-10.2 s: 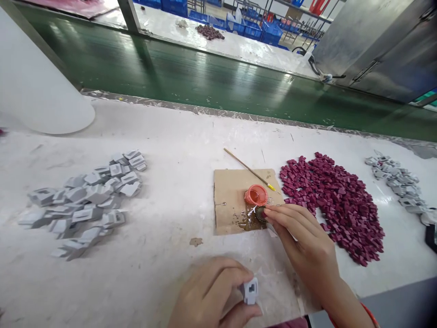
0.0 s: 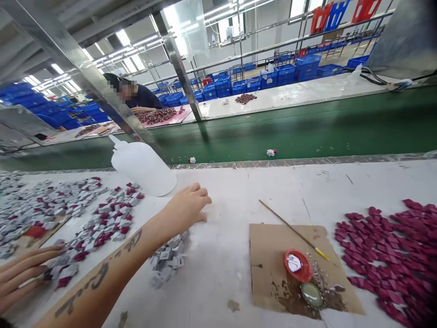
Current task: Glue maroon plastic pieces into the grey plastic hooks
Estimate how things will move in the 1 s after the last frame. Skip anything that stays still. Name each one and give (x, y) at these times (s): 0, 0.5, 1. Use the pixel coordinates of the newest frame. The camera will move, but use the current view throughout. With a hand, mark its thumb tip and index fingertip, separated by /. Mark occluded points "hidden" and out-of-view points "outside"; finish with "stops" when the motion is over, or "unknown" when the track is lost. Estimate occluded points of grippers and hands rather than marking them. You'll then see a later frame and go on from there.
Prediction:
grey plastic hook: hidden (226, 309) outside
maroon plastic piece: hidden outside (323, 305)
left hand: (209, 213)/(212, 208) (212, 290)/(226, 291) outside

